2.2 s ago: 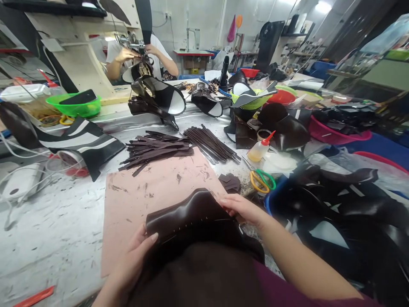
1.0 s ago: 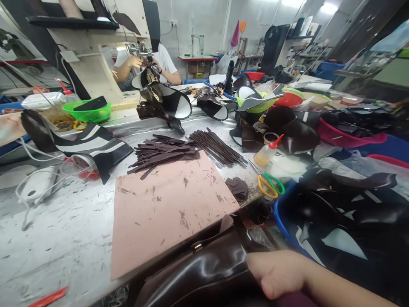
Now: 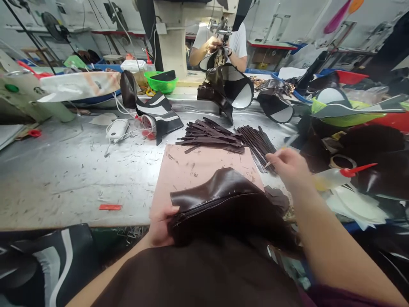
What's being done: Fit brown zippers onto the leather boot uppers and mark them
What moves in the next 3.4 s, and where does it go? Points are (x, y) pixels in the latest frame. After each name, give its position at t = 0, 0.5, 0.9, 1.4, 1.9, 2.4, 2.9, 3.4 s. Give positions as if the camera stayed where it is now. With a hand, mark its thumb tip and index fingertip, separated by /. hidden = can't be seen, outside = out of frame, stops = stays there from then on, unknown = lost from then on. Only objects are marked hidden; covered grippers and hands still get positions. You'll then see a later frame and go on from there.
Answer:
dark brown leather boot upper: (220, 203) (208, 202) (203, 199) (201, 199) (205, 200) stops
white marking pen with yellow band: (268, 164) (224, 192) (218, 203) (217, 206) (220, 206) (230, 203) (229, 205) (232, 203)
left hand: (179, 208)/(194, 206) (186, 215)/(196, 199) (180, 227)/(192, 202) (180, 229)/(192, 202) (182, 230)/(193, 204) stops
right hand: (266, 159)/(273, 164) (210, 193)/(208, 196) (203, 204)/(201, 209) (202, 207)/(200, 212) (205, 210)/(204, 216) (212, 206)/(210, 212) (212, 205)/(210, 210) (216, 205)/(214, 212)

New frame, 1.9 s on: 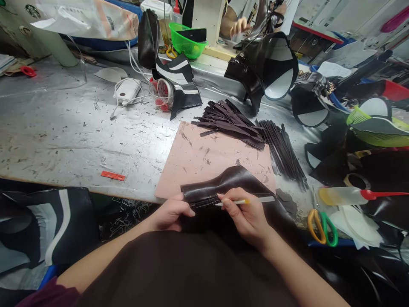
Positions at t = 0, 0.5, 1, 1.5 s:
white marking pen with yellow band: (245, 201) (257, 200) (254, 201) (259, 201)
right hand: (225, 201)/(223, 207) (234, 198)/(230, 204) (233, 197)/(230, 202) (238, 198)/(234, 205)

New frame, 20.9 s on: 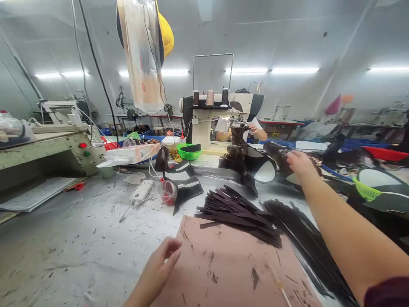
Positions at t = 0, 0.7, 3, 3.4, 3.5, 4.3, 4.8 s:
dark brown leather boot upper: (281, 159) (294, 180) stops
brown zipper: hidden (234, 223) outside outside outside outside outside
left hand: (179, 245)/(180, 248) (230, 233)/(234, 231) unknown
right hand: (286, 154)/(283, 157) (237, 211)/(235, 215) outside outside outside outside unknown

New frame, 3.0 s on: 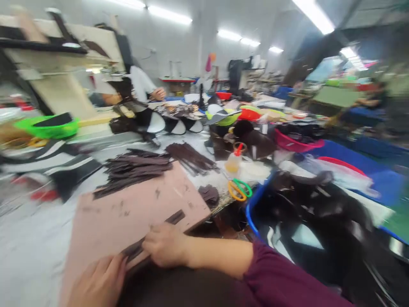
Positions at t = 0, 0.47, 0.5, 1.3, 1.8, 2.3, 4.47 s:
brown zipper: (148, 239) (158, 244) (159, 243) (156, 264) (132, 270) (108, 277) (108, 277)
dark leather boot upper with white-striped lining: (54, 162) (54, 162) (54, 162) (54, 162) (54, 162) (29, 163) (134, 206)
right hand: (150, 254)/(151, 251) (155, 261)/(143, 258) (155, 261)/(143, 258) (160, 275)/(141, 271) unknown

